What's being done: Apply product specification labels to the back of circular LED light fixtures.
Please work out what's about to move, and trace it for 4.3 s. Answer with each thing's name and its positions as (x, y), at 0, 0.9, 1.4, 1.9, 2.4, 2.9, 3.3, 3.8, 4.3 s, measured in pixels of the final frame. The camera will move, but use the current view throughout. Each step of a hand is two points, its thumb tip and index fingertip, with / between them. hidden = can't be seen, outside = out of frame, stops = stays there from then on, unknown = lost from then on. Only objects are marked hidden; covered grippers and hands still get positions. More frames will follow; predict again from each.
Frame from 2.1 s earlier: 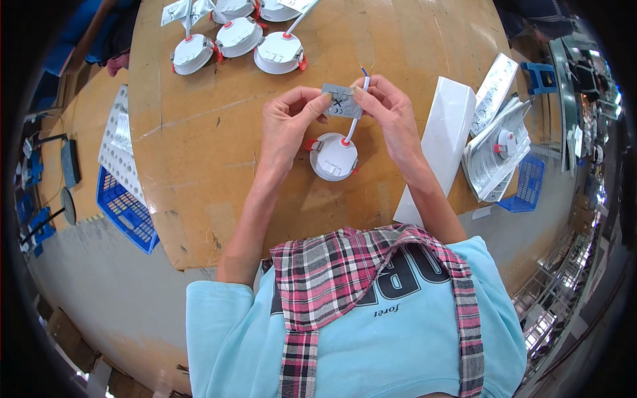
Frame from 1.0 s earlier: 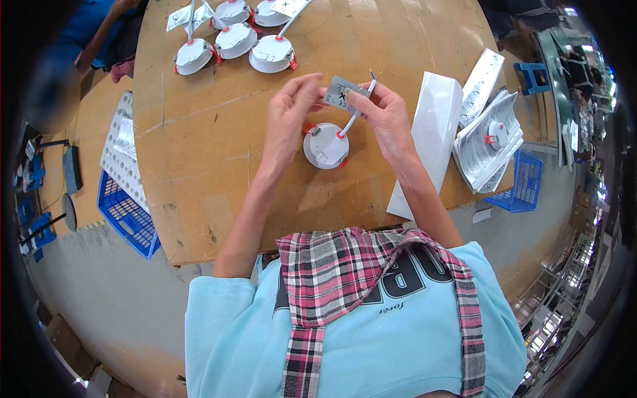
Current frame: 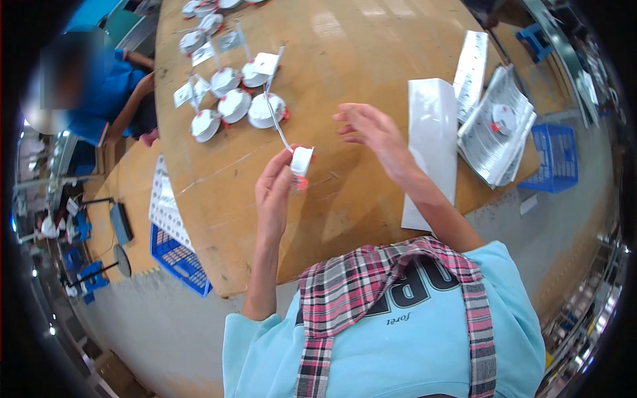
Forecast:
white round LED fixture with red clips and cable: (300, 164) (313, 200) (319, 189) (329, 196) (269, 158) (226, 133) stops
silver specification label: (331, 136) (338, 146) (322, 127) (337, 134) (264, 110) (202, 101) stops
blank white backing strip: (432, 149) (432, 149) (432, 149) (432, 149) (432, 149) (416, 158) (336, 154) (143, 237) hidden
left hand: (288, 168)/(293, 146) (284, 187)/(323, 180) (309, 188)/(323, 170) (321, 197)/(334, 176) (276, 161)/(266, 140) (366, 176)/(355, 141) (355, 167)/(350, 150) (146, 240)/(142, 234) (237, 198)/(238, 193)
right hand: (352, 111)/(341, 113) (327, 133)/(324, 132) (328, 135)/(335, 105) (339, 126)/(340, 116) (387, 109)/(381, 104) (415, 174)/(429, 145) (363, 167)/(363, 135) (353, 157)/(347, 155) (377, 162)/(371, 163)

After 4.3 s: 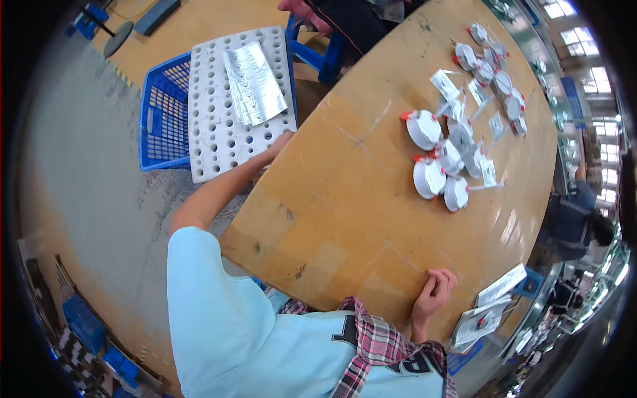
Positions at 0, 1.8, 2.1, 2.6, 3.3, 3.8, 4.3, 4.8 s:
white round LED fixture with red clips and cable: (520, 126) (520, 126) (520, 126) (520, 126) (496, 136) (475, 215) (491, 254) (491, 254)
white round LED fixture with red clips and cable: hidden (530, 110) (530, 110) (530, 110) (509, 122) (498, 213) (506, 225) (506, 225)
white round LED fixture with red clips and cable: (512, 107) (512, 107) (512, 107) (503, 113) (492, 119) (486, 197) (499, 211) (499, 211)
white round LED fixture with red clips and cable: (503, 84) (503, 84) (503, 84) (503, 84) (496, 93) (503, 181) (510, 191) (510, 191)
white round LED fixture with red clips and cable: hidden hidden hidden hidden (501, 82) (514, 178) (521, 187) (521, 187)
long strip of silver labels: (502, 285) (502, 285) (502, 285) (502, 285) (502, 285) (502, 285) (502, 285) (497, 272)
left hand: (294, 143)/(297, 138) (399, 187)/(422, 118) (414, 171)/(432, 121) (522, 141)/(530, 111) (507, 138)/(505, 111) (487, 219)/(501, 198) (493, 298)/(517, 292) (482, 282)/(487, 267)
right hand: (434, 276)/(431, 274) (422, 220)/(438, 206) (452, 254)/(461, 250) (436, 252)/(439, 250) (428, 252)/(432, 249) (430, 247)/(433, 245) (421, 244)/(424, 240) (429, 246)/(436, 247)

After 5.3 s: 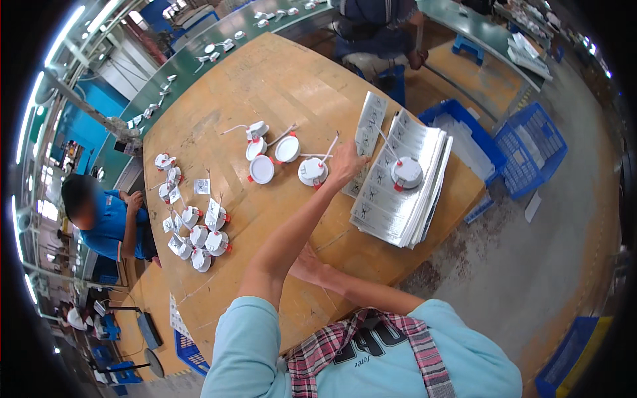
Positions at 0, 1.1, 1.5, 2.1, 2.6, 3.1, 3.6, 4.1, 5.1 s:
long strip of silver labels: (365, 141) (272, 270) (269, 273) (282, 269) (291, 291) (315, 289) (306, 291) (301, 291) (315, 296)
left hand: (369, 157)/(353, 143) (268, 294)/(245, 271) (254, 287)/(254, 280) (217, 281)/(233, 274) (231, 271)/(228, 252) (274, 239)/(273, 220) (260, 242)/(268, 242) (261, 240)/(269, 241) (283, 246)/(287, 247)
right hand: (275, 254)/(272, 242) (303, 249)/(302, 234) (301, 250)/(305, 233) (323, 236)/(326, 236) (346, 329)/(351, 326) (286, 239)/(283, 219) (281, 238)/(275, 225) (279, 235)/(280, 230) (294, 247)/(301, 246)

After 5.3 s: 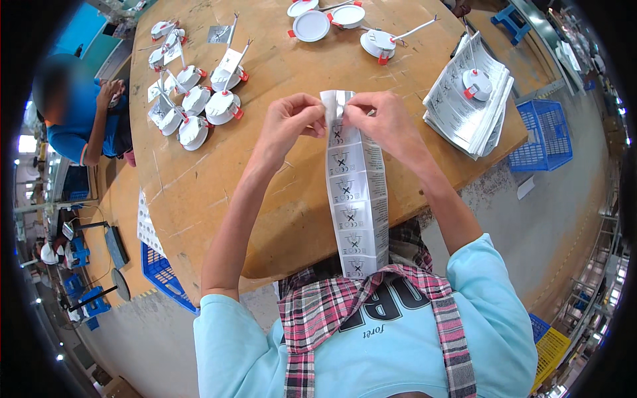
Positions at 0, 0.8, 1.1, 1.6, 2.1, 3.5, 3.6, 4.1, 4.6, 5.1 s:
white round LED fixture with red clips and cable: (377, 44) (377, 44) (377, 44) (377, 44) (377, 44) (279, 180) (273, 190) (269, 195) stops
long strip of silver labels: (355, 186) (359, 150) stops
silver specification label: (342, 105) (444, 91) (379, 113) (397, 107) (440, 115) (234, 208) (227, 176) (245, 171) (248, 194) (247, 160)
left hand: (318, 108)/(322, 112) (351, 120)/(309, 73) (382, 131)/(366, 97) (389, 122)/(371, 91) (378, 71)/(373, 44) (285, 196)/(258, 178) (288, 196)/(257, 178) (271, 198)/(243, 178) (239, 197)/(245, 188) (235, 167)/(238, 162)
right hand: (350, 111)/(349, 116) (457, 91)/(442, 90) (402, 114)/(396, 114) (415, 107)/(413, 105) (453, 114)/(449, 109) (234, 195)/(236, 194) (225, 170)/(228, 174) (242, 162)/(247, 159) (252, 172)/(249, 155) (253, 149)/(258, 145)

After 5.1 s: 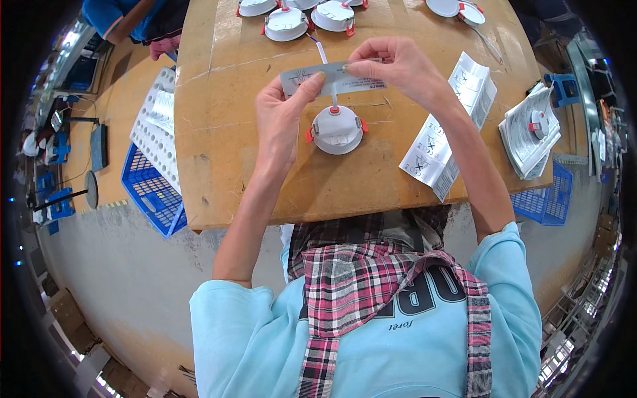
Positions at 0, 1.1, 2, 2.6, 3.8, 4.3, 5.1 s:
white round LED fixture with red clips and cable: (336, 130) (336, 130) (336, 130) (345, 119) (348, 125) stops
silver specification label: (332, 79) (330, 69) (346, 65) (365, 63) (353, 72) (358, 61) (359, 57)
left hand: (318, 79)/(318, 77) (314, 68)/(316, 66) (328, 69)/(308, 62) (354, 118)/(335, 88) (372, 59)/(392, 54) (356, 60)/(365, 52) (347, 47)/(356, 49)
right hand: (350, 70)/(351, 69) (345, 58)/(344, 57) (346, 48)/(354, 55) (367, 44)/(371, 56) (374, 68)/(376, 63) (379, 65)/(379, 56) (377, 60)/(369, 42)

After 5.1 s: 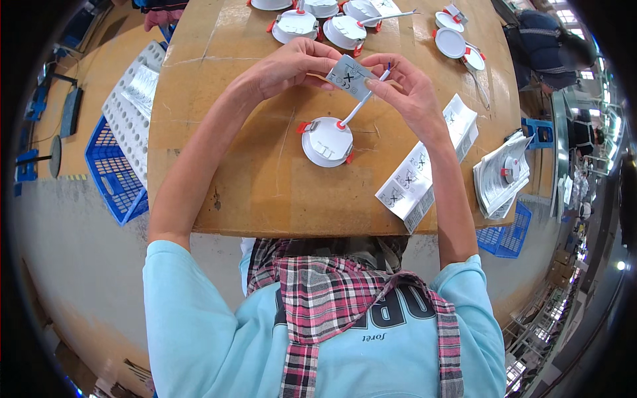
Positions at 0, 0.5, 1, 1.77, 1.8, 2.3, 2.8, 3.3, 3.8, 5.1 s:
white round LED fixture with red clips and cable: (326, 141) (326, 141) (326, 141) (324, 137) (323, 137) (328, 135) (334, 136) (339, 140) (341, 142) (351, 148)
silver specification label: (350, 77) (350, 76) (351, 76) (346, 70) (346, 69) (346, 69) (353, 72) (356, 77) (358, 80) (361, 85)
right hand: (368, 84)/(365, 64) (367, 80)/(363, 59) (369, 81)/(361, 58) (364, 73)/(359, 73) (361, 76)/(356, 76) (359, 81)/(357, 79) (362, 81)/(362, 85) (368, 86)/(368, 91) (371, 87)/(368, 88) (372, 84)/(383, 78)

